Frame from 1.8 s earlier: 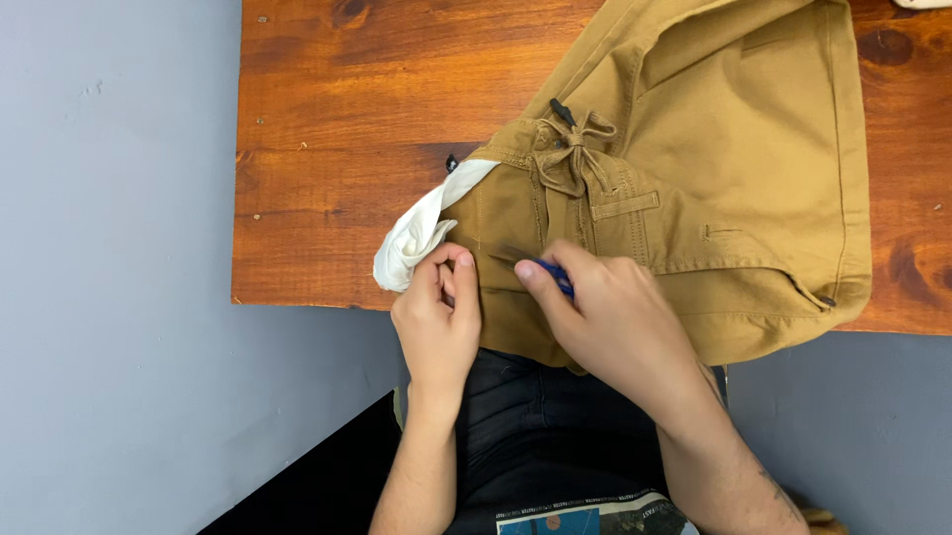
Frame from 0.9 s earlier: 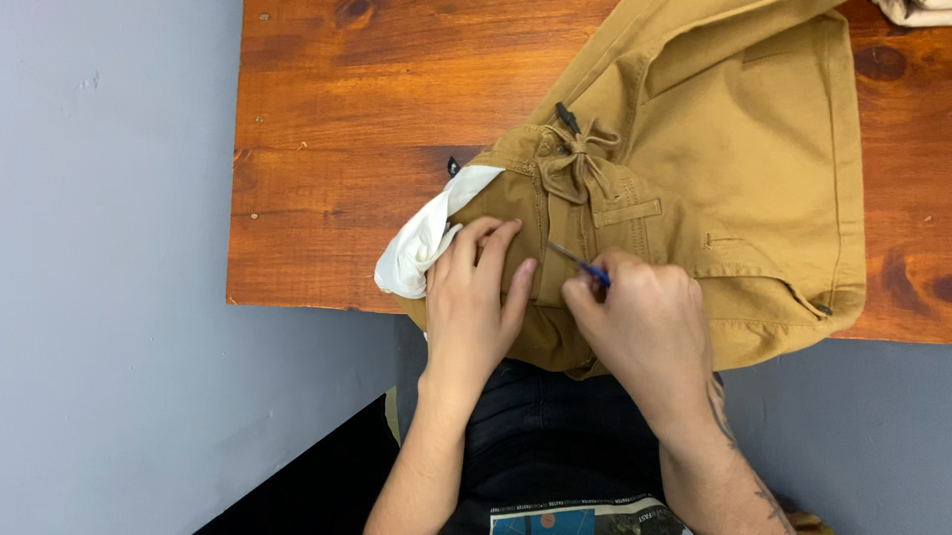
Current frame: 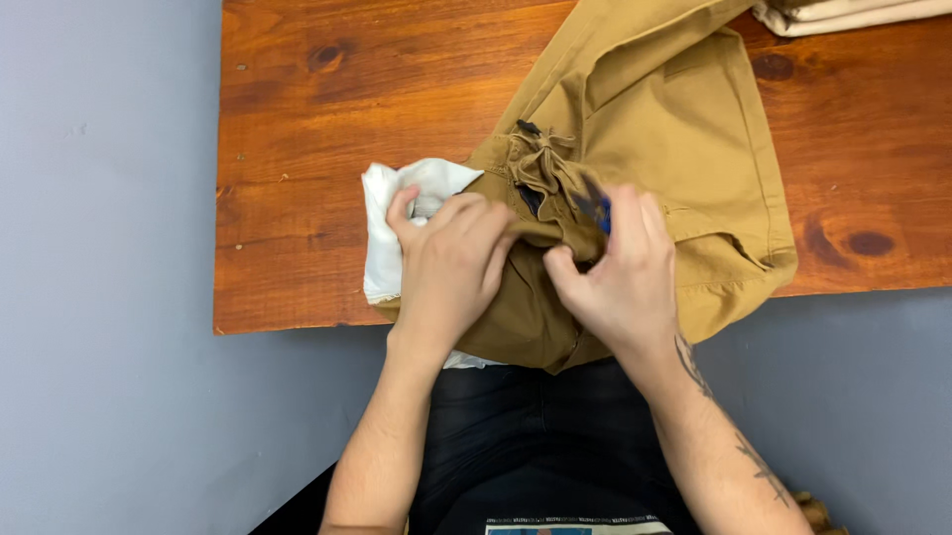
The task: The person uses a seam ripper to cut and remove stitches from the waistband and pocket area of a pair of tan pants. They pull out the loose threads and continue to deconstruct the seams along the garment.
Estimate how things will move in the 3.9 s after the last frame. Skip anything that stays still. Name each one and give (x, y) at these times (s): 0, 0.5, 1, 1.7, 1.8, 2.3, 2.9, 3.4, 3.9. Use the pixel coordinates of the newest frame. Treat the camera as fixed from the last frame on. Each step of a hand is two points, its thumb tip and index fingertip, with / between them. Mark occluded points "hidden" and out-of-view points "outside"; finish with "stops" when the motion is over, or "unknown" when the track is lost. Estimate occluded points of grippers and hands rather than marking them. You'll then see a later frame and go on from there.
tan pants: (602, 171) (597, 193) (594, 198) (599, 188) (597, 190) (595, 188) (587, 193) (578, 200) (579, 199)
blue-handled thread snips: (598, 208) (591, 265) (581, 263) (640, 260) (654, 247) (632, 228) (614, 272) (561, 336) (532, 310)
left hand: (511, 231)/(514, 233) (536, 205)/(532, 220) (540, 244)/(539, 242) (532, 245)/(527, 238) (532, 254)/(515, 260) (561, 278)/(533, 268) (517, 278)/(526, 277) (507, 312)/(512, 305) (505, 312)/(507, 309)
right hand: (573, 250)/(589, 194) (571, 247)/(579, 262) (514, 273)/(584, 258) (579, 243)/(582, 242) (593, 238)/(590, 237) (576, 249)/(570, 247) (561, 277)/(560, 275) (571, 332)/(585, 371) (549, 305)/(565, 349)

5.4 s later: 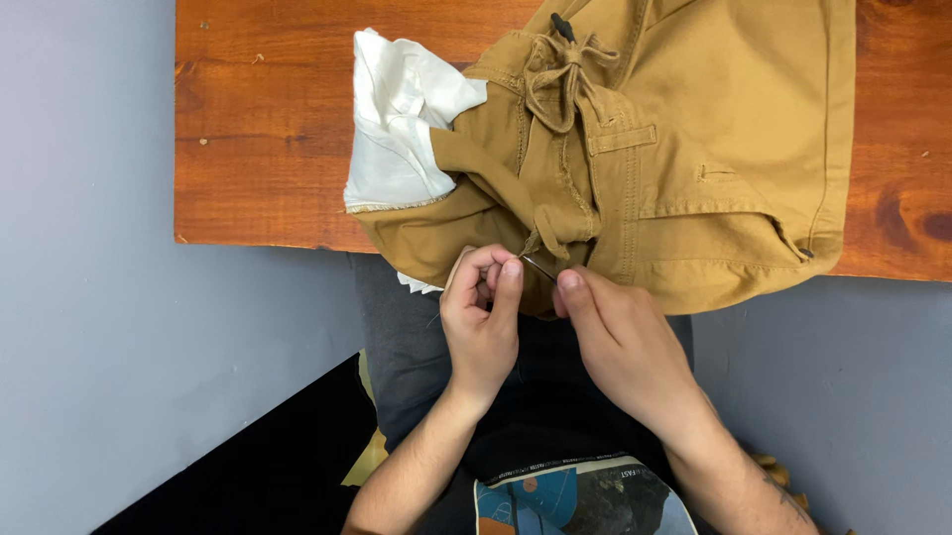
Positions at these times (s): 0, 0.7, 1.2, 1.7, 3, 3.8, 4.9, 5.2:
blue-handled thread snips: (546, 272) (537, 266) (529, 263) (529, 264) (533, 266) (525, 266) (619, 250) (621, 238)
left hand: (513, 260)/(516, 262) (516, 264)/(521, 272) (514, 265)/(519, 273) (515, 266)/(520, 276) (516, 265)/(521, 278) (507, 262)/(513, 277) (314, 329)/(273, 317) (481, 305)/(471, 283)
right hand: (570, 272)/(562, 321) (554, 263)/(551, 312) (543, 262)/(551, 310) (541, 256)/(554, 310) (551, 261)/(552, 312) (541, 263)/(547, 310) (541, 289)/(599, 224) (582, 225)/(569, 218)

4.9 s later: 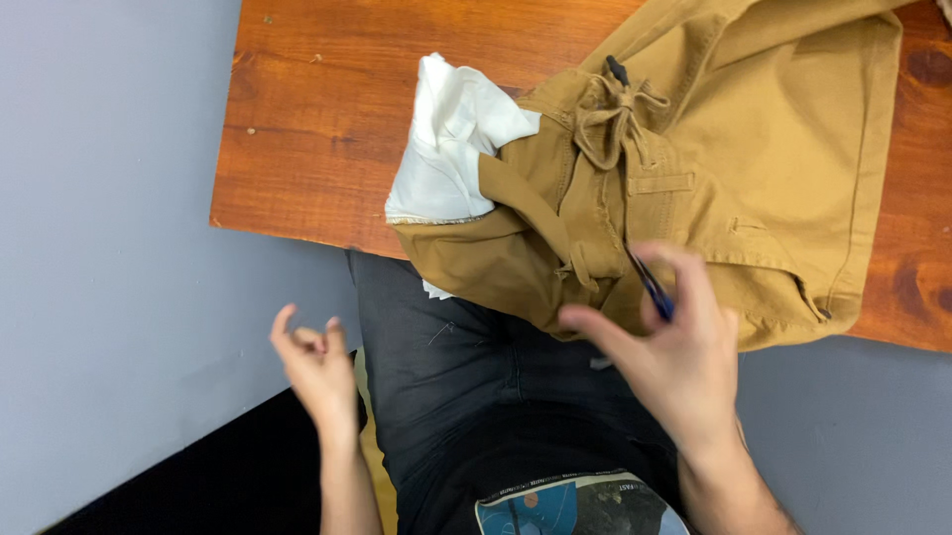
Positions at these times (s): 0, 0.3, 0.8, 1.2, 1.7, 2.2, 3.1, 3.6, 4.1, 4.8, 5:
tan pants: (672, 175) (672, 175) (698, 168) (697, 169) (683, 165) (658, 159) (665, 147) (680, 157) (671, 164) stops
blue-handled thread snips: (652, 287) (656, 276) (669, 268) (713, 246) (680, 224) (687, 193) (680, 200) (659, 214) (689, 214) (657, 236) (657, 242)
left hand: (332, 324)/(294, 309) (506, 322)/(499, 300) (593, 237)/(627, 232) (639, 270)/(609, 243) (602, 265)/(592, 263) (620, 273)/(593, 246) (591, 206)/(590, 216) (569, 213)/(581, 226) (585, 244)/(570, 249) (601, 264)/(576, 273) (592, 260)/(574, 269)
right hand: (570, 315)/(634, 259) (619, 259)/(608, 251) (632, 237)/(663, 218) (678, 240)/(693, 297) (643, 222)/(649, 266) (643, 202)/(646, 229) (648, 197)/(646, 238) (627, 206)/(627, 244) (624, 213)/(628, 218) (613, 232)/(610, 245) (608, 238)/(605, 251)

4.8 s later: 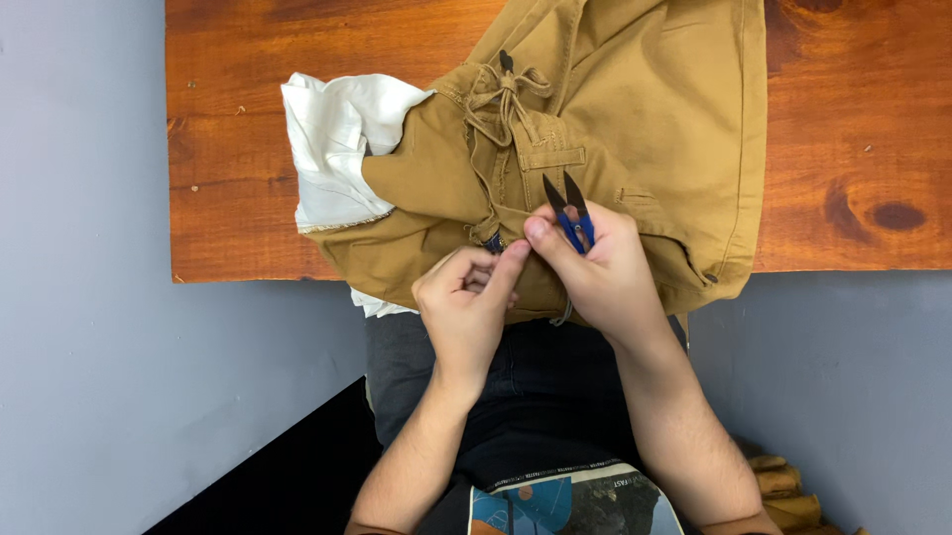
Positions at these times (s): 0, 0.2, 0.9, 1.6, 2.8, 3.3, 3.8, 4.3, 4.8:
tan pants: (565, 149) (565, 149) (546, 155) (550, 147) (561, 150) (559, 152) (555, 153) (566, 145) (560, 141)
blue-handled thread snips: (571, 214) (570, 220) (566, 185) (574, 202) (583, 274) (629, 306) (585, 288) (525, 280) (486, 262)
left hand: (526, 250)/(507, 264) (515, 249)/(499, 260) (516, 244)/(494, 254) (486, 261)/(499, 274) (517, 284)/(517, 286) (389, 370)/(369, 339) (473, 240)/(473, 237) (465, 252)/(470, 250) (457, 240)/(450, 237)
right hand: (530, 219)/(530, 231) (525, 225)/(524, 237) (532, 198)/(524, 216) (541, 210)/(531, 218) (559, 265)/(563, 287) (643, 306)/(622, 331) (603, 292)/(588, 318) (547, 278)/(535, 333) (509, 260)/(501, 318)

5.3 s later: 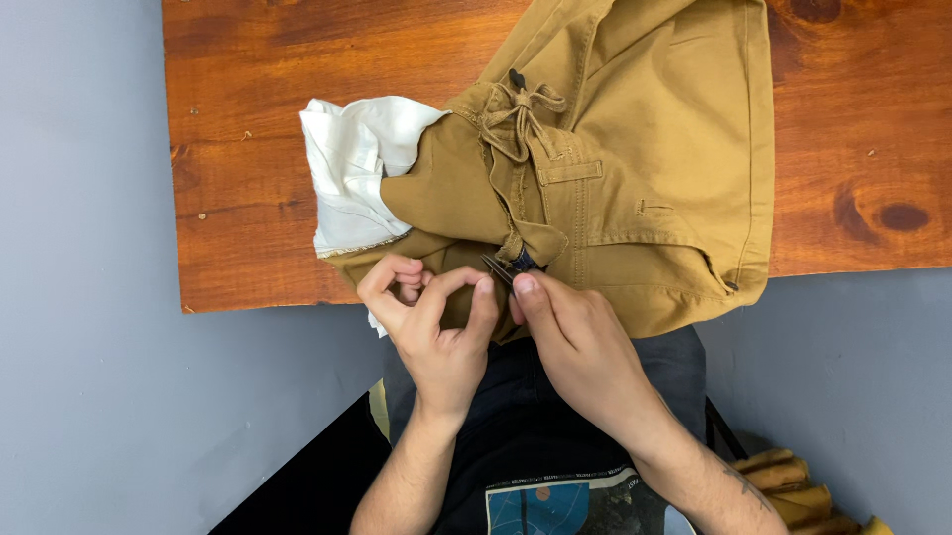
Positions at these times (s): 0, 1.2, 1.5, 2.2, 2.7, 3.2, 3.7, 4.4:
blue-handled thread snips: (507, 273) (570, 309) (544, 296) (575, 290) (535, 291) (524, 290) (520, 292) (567, 243)
left hand: (485, 274)/(478, 278) (505, 280)/(503, 280) (502, 283)/(499, 277) (499, 285)/(499, 285) (495, 282)/(492, 280) (499, 289)/(499, 287) (502, 293)/(502, 293) (518, 278)/(496, 269)
right hand: (525, 278)/(517, 325) (592, 307)/(593, 355) (565, 301)/(571, 335) (598, 284)/(587, 331) (558, 299)/(575, 321) (541, 296)/(551, 312) (535, 294)/(549, 315) (523, 251)/(538, 261)

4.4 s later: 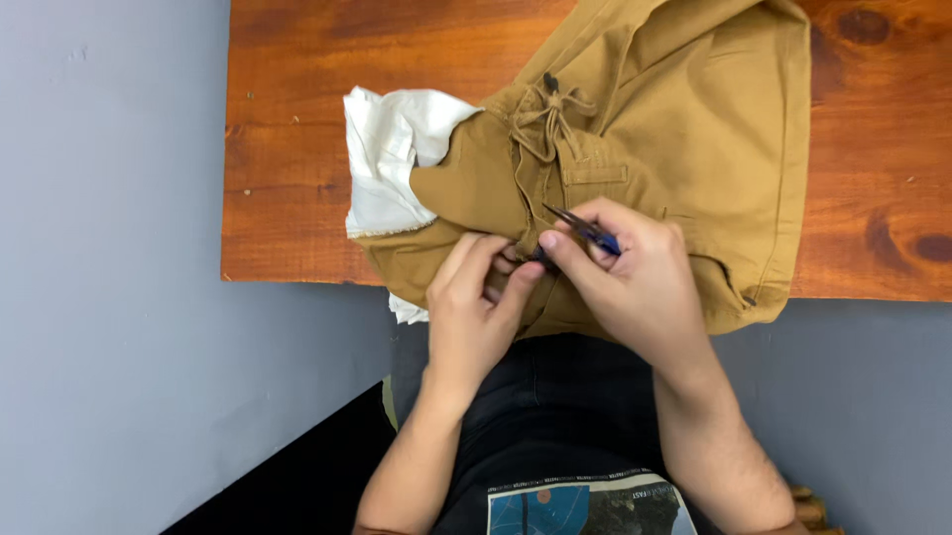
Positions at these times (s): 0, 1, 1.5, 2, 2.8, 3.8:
tan pants: (607, 166) (618, 170) (609, 174) (625, 166) (630, 165) (631, 156)
blue-handled thread snips: (589, 232) (555, 301) (679, 255) (650, 193) (649, 210) (661, 200)
left hand: (538, 262)/(518, 252) (460, 263)/(528, 256) (515, 270)/(497, 303) (536, 231)/(535, 197) (546, 185)/(528, 218) (585, 228)/(575, 232)
right hand: (546, 236)/(559, 248) (509, 283)/(516, 282) (634, 250)/(633, 278) (621, 213)/(660, 181) (622, 215)/(636, 245) (611, 215)/(608, 217)

